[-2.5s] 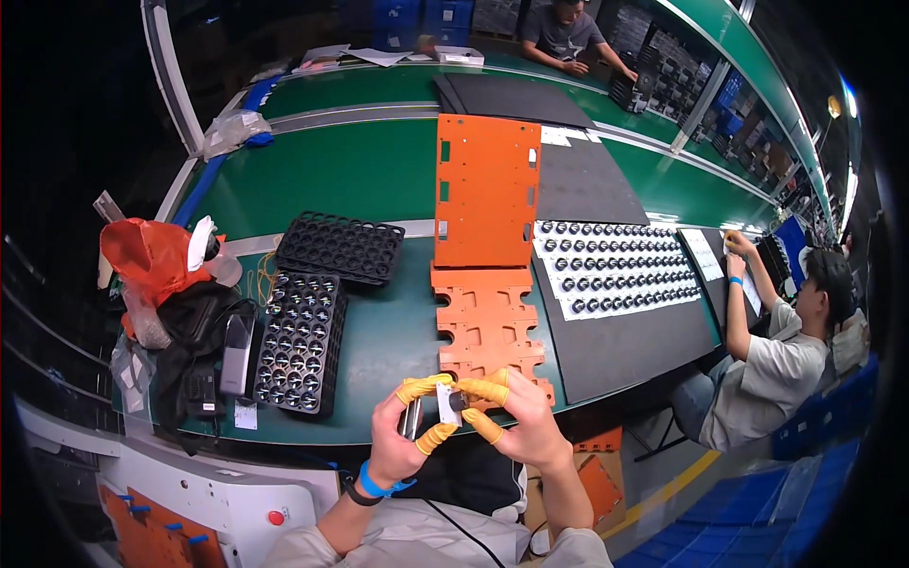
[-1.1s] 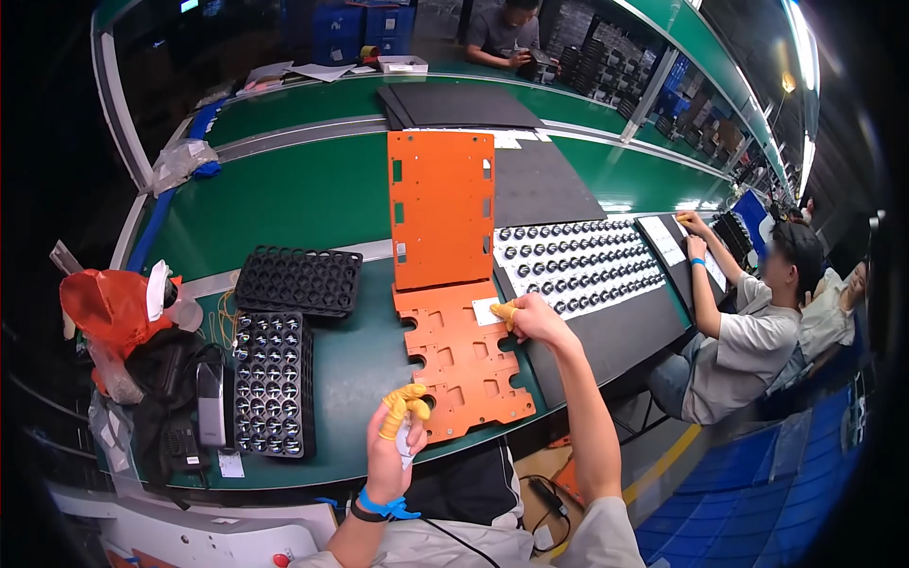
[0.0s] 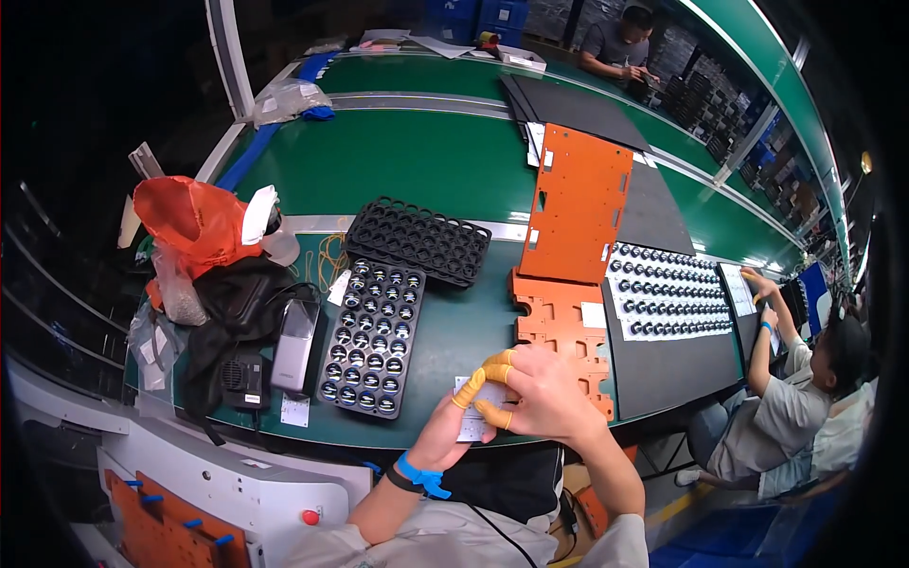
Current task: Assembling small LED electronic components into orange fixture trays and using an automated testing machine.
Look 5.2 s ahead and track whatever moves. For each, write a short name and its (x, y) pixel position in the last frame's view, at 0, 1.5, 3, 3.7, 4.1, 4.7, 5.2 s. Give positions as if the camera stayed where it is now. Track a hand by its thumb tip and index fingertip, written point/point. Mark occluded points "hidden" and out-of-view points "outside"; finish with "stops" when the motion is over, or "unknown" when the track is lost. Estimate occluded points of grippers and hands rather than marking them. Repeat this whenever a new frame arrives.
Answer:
stack of white LED boards: (474, 412) (453, 401) (463, 401) (461, 403) (458, 403) (470, 408) (469, 407)
left hand: (467, 373)/(494, 379) (435, 374)/(454, 380) (458, 376)/(467, 379) (459, 379)/(467, 387) (442, 378)/(455, 380) (473, 393)/(478, 389) (474, 392)/(479, 387)
right hand: (485, 405)/(489, 376) (487, 417)/(502, 394) (479, 416)/(489, 373) (479, 418)/(489, 376) stops

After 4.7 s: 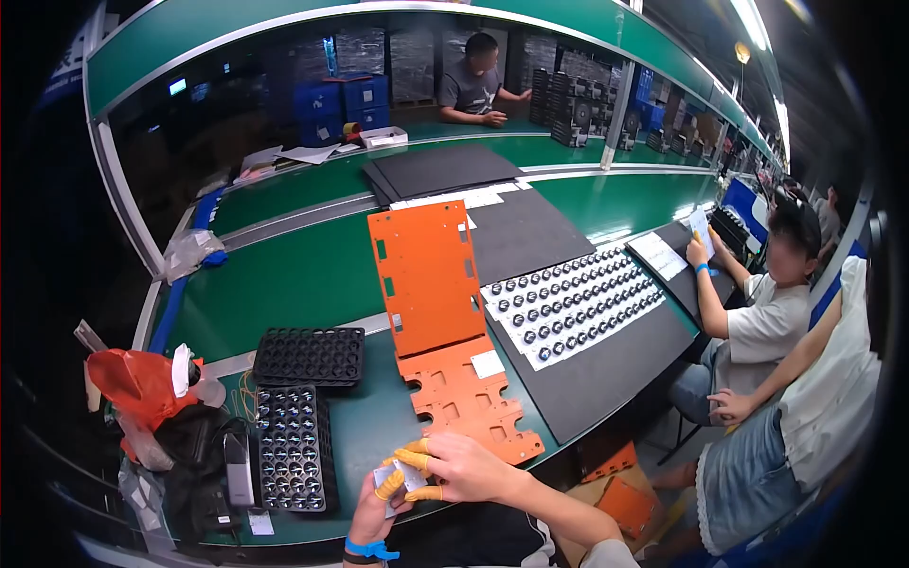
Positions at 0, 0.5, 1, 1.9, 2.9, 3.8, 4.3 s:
white square LED board: hidden hidden hidden (401, 463) (387, 458) (393, 466) (380, 457)
stack of white LED boards: (396, 484) (397, 483) (397, 482) (387, 486) (375, 479) (373, 477) (362, 468)
left hand: (396, 471)/(404, 466) (397, 469)/(405, 463) (393, 466)/(403, 462) (386, 463)/(403, 450) (374, 459)/(392, 451) (365, 457)/(391, 454) (361, 451)/(383, 445)
right hand: (412, 497)/(401, 454) (413, 493)/(402, 453) (411, 490)/(401, 450) (327, 169)/(330, 145) (309, 151)/(342, 128) (345, 135)/(353, 128) (346, 142)/(353, 132)

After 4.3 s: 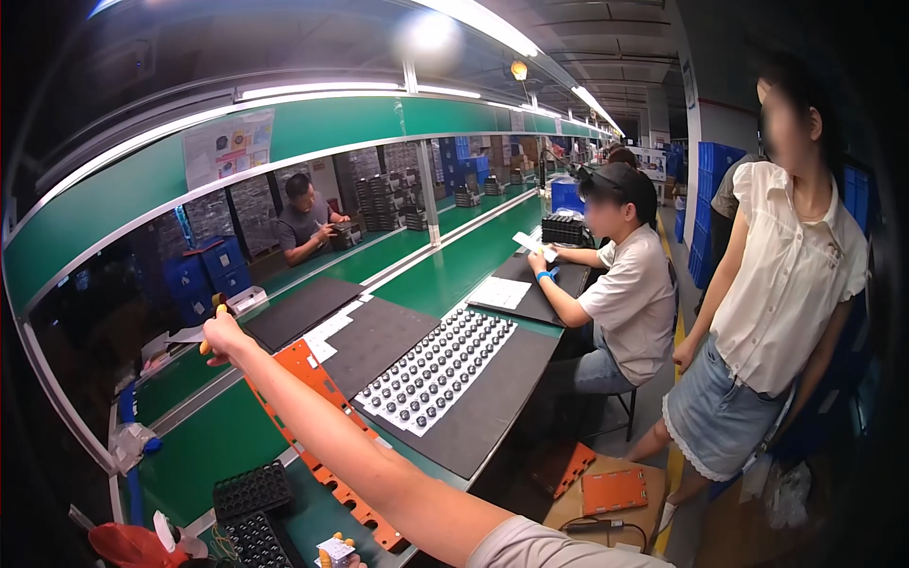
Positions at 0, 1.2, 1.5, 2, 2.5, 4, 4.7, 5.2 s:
stack of white LED boards: (327, 561) outside outside outside outside outside hidden hidden
left hand: (319, 548)/(333, 538) (313, 550)/(330, 537) (315, 556)/(333, 538) (333, 554)/(347, 535) (333, 555)/(348, 537) (315, 557)/(328, 544) (307, 564)/(327, 546) (312, 555)/(330, 536)
right hand: (208, 325)/(211, 315) outside outside outside outside outside outside outside

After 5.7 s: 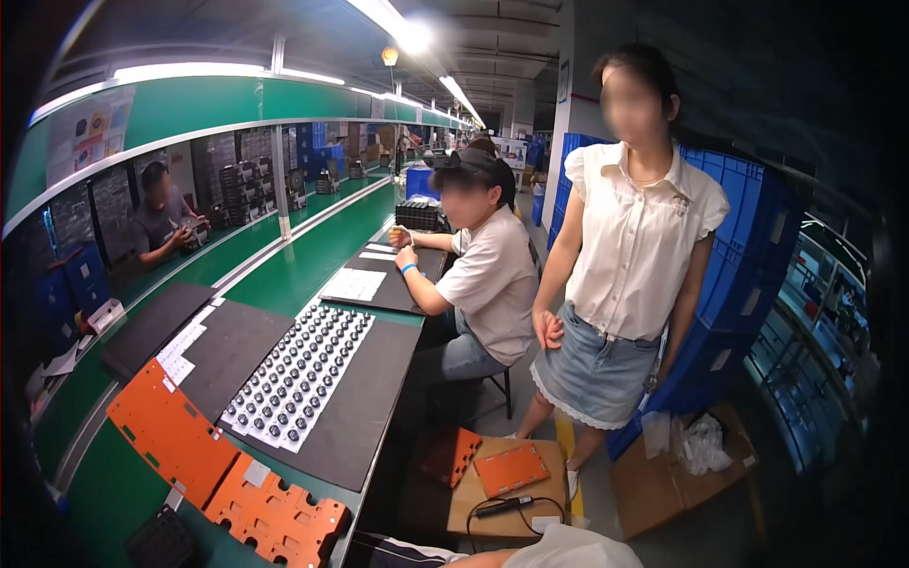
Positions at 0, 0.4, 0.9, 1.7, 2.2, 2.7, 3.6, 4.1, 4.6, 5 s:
left hand: outside outside outside (241, 563)/(249, 552) (235, 558)/(235, 547) unknown
right hand: outside outside outside outside/(232, 556) (244, 543)/(242, 538) (267, 526)/(259, 506) (352, 504)/(347, 490) outside/(233, 551) outside outside

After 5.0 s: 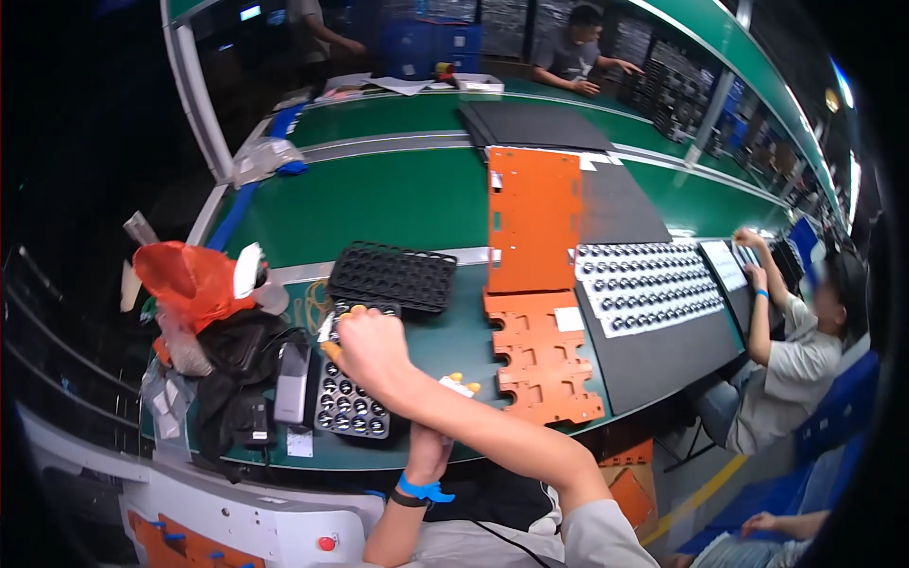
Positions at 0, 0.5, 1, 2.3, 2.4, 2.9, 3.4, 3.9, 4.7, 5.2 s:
white square LED board: (454, 388) (446, 390) (490, 400) (530, 394) (542, 395) (575, 353) stops
white square LED board: hidden hidden hidden hidden hidden hidden hidden hidden (474, 389) (500, 385)
stack of white LED boards: (449, 417) (453, 415) (459, 414) (498, 410) (511, 416) (458, 414) (463, 429) (451, 435) (468, 417) (479, 413)
round black lens: hidden hidden (517, 395) (540, 397) (552, 396) hidden hidden hidden hidden hidden
round black lens: hidden hidden hidden hidden hidden hidden hidden hidden (504, 367) (518, 392)
left hand: (438, 395)/(451, 381) (433, 400)/(441, 382) (498, 422)/(478, 369) (534, 409)/(523, 374) (534, 399)/(533, 375) (470, 400)/(478, 372) (464, 408)/(479, 389) (440, 405)/(466, 412) (456, 376)/(491, 372) (484, 383)/(500, 362)
right hand: (331, 346)/(351, 335) (337, 337)/(343, 329) (520, 406)/(519, 381) (542, 423)/(553, 387) (548, 409)/(558, 380) (582, 348)/(589, 360) (570, 339)/(590, 341) (334, 324)/(363, 318) (500, 382)/(508, 362) (523, 407)/(524, 383)

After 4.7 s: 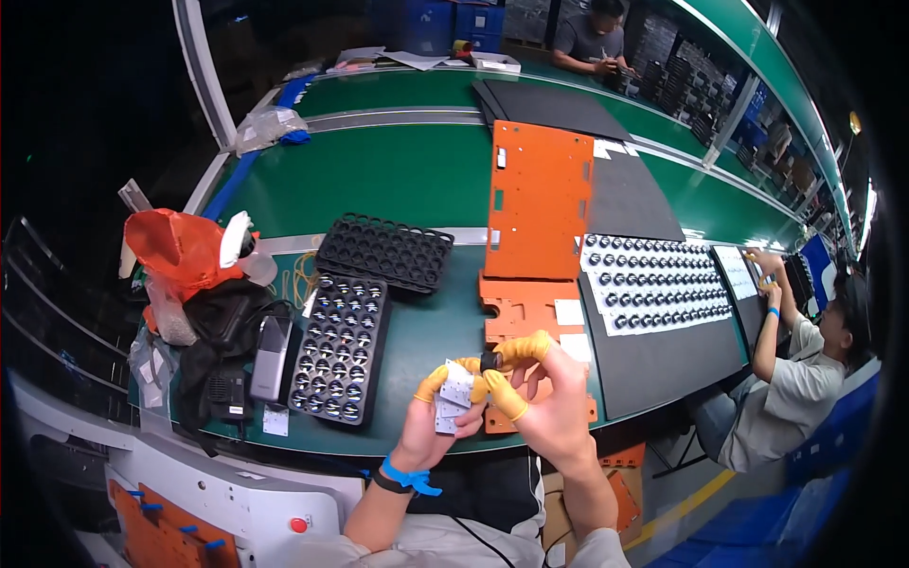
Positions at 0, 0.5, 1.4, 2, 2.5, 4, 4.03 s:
white square LED board: (457, 383) (483, 382) (504, 407) (510, 410) (603, 376) (581, 388) (581, 388)
stack of white LED boards: (450, 412) (462, 408) (462, 419) (467, 414) (447, 404) (460, 432) (459, 431)
round black lens: (491, 362) (506, 390) (512, 415) (521, 413) (587, 389) hidden hidden
left hand: (441, 367)/(479, 365) (470, 377)/(491, 354) (511, 431)/(496, 381) (514, 427)/(502, 379) (478, 395)/(472, 363) (437, 382)/(480, 384) (436, 382)/(478, 384)
right hand: (486, 379)/(497, 358) (510, 406)/(513, 381) (517, 428)/(521, 402) (516, 437)/(530, 397) (606, 379)/(610, 383) (472, 448)/(471, 407) (472, 447)/(470, 408)

